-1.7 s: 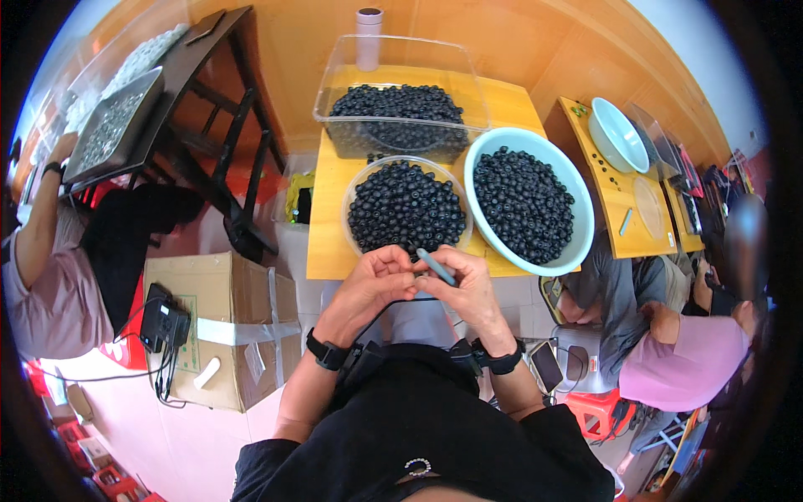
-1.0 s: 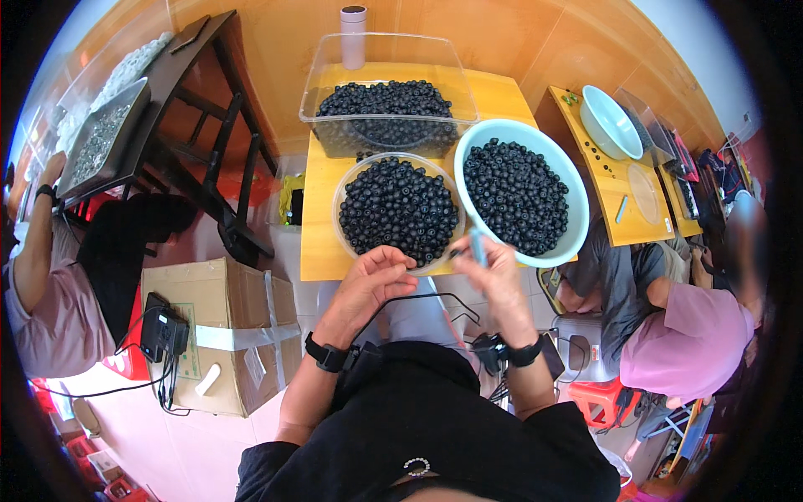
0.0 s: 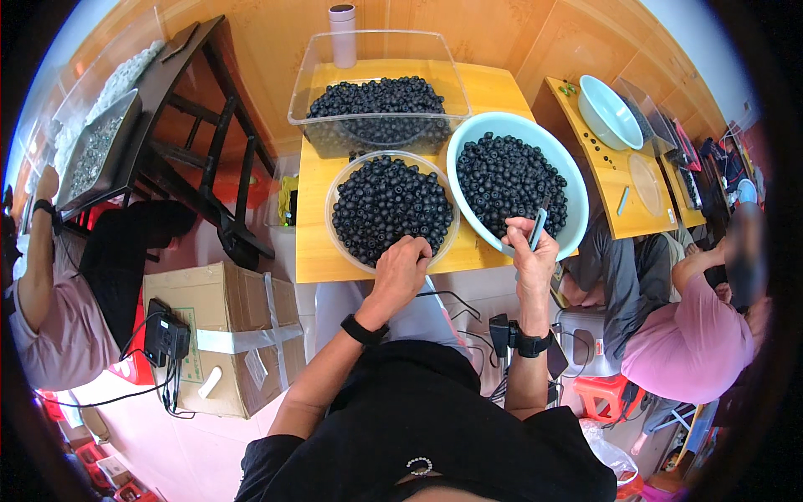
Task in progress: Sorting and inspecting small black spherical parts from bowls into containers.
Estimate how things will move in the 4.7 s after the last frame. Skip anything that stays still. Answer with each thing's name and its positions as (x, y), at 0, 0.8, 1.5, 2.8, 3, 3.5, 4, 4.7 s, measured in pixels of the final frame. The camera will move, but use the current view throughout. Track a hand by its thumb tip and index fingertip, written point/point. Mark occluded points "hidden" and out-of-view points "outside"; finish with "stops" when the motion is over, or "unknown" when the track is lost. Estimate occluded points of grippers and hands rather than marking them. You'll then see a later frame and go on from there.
small knife with light blue handle: (538, 226) (423, 271) (433, 236) (412, 273) (413, 273) (430, 263) (473, 208) (494, 232)
small black bead: hidden (399, 256) (398, 280) (390, 264) (391, 265) (398, 282) hidden hidden
left hand: (423, 259)/(424, 252) (389, 256)/(394, 244) (385, 274)/(388, 264) (378, 264)/(381, 254) (379, 265)/(381, 255) (389, 284)/(389, 267) (386, 268)/(385, 259) (386, 255)/(392, 244)
right hand: (510, 228)/(509, 221) (425, 277)/(425, 260) (432, 258)/(435, 243) (417, 282)/(416, 261) (417, 283)/(415, 262) (423, 273)/(421, 257) (460, 222)/(462, 206) (481, 243)/(479, 233)

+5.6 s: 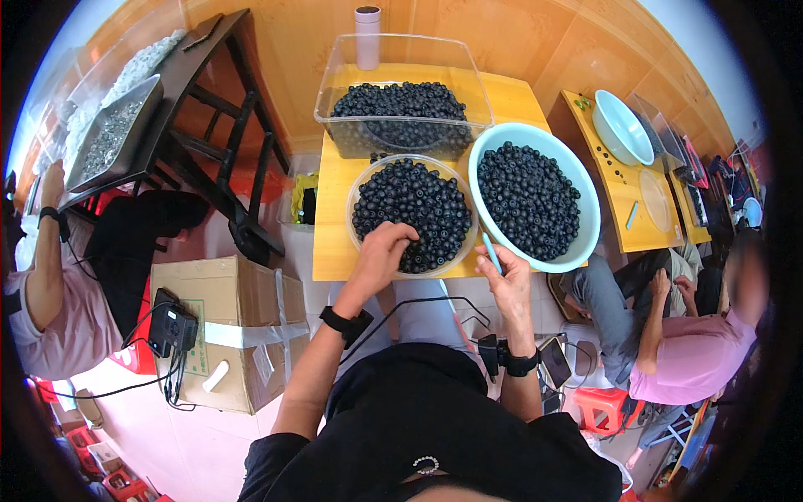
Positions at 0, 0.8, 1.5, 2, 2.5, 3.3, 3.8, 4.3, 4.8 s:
small knife with light blue handle: (491, 251) (430, 263) (427, 248) (442, 263) (426, 275) (554, 227) (551, 229) (520, 239) (463, 266)
small black bead: hidden (411, 250) (404, 259) (418, 267) hidden hidden hidden hidden hidden
left hand: (407, 244)/(413, 235) (398, 248)/(408, 238) (395, 257)/(397, 253) (407, 266)/(405, 255) (408, 280)/(406, 270) (423, 251)/(425, 244) (437, 247)/(444, 238) (424, 251)/(433, 237) (418, 254)/(427, 244)
right hand: (479, 261)/(476, 251) (430, 272)/(433, 258) (437, 257)/(440, 244) (425, 278)/(426, 256) (411, 290)/(413, 280) (527, 227)/(528, 218) (525, 228)/(523, 223) (502, 244)/(499, 238) (457, 270)/(454, 256)

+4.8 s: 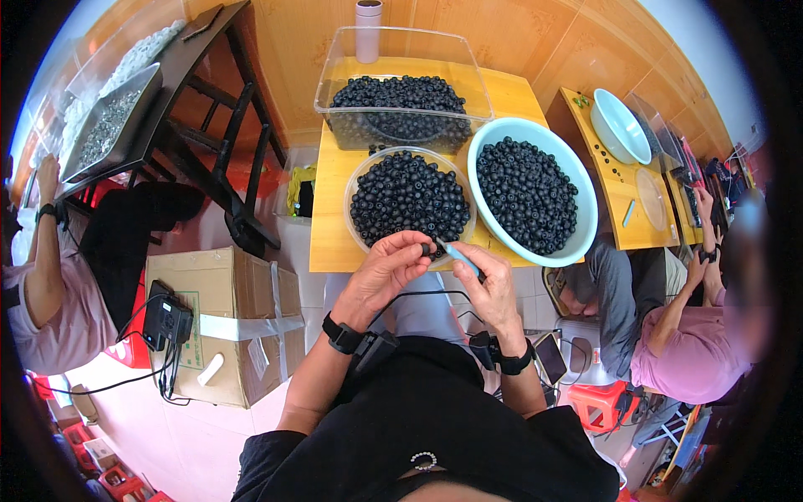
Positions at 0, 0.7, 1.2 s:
small knife with light blue handle: (460, 259) (445, 264) (459, 236)
small black bead: (425, 248) (425, 251) (423, 273)
left hand: (415, 246)/(425, 236) (414, 251)/(419, 242) (410, 267)/(416, 256)

